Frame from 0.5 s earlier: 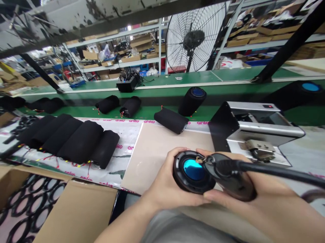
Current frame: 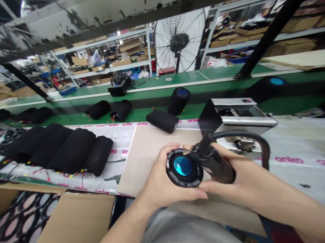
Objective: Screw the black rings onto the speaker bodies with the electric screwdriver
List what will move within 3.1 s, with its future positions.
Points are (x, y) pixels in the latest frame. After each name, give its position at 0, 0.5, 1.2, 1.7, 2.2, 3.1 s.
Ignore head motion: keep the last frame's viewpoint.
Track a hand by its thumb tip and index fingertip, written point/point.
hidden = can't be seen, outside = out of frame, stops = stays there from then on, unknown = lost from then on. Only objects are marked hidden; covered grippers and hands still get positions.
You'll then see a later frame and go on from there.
black cylindrical speaker with blue end and black ring: (184, 168) (205, 165) (232, 166) stops
black corded electric screwdriver: (214, 162) outside hidden outside outside hidden
left hand: (212, 201)/(178, 147) (226, 189)/(201, 146) (263, 198)/(227, 148) (260, 196)/(226, 148) (254, 192)/(226, 147) (258, 194)/(227, 147)

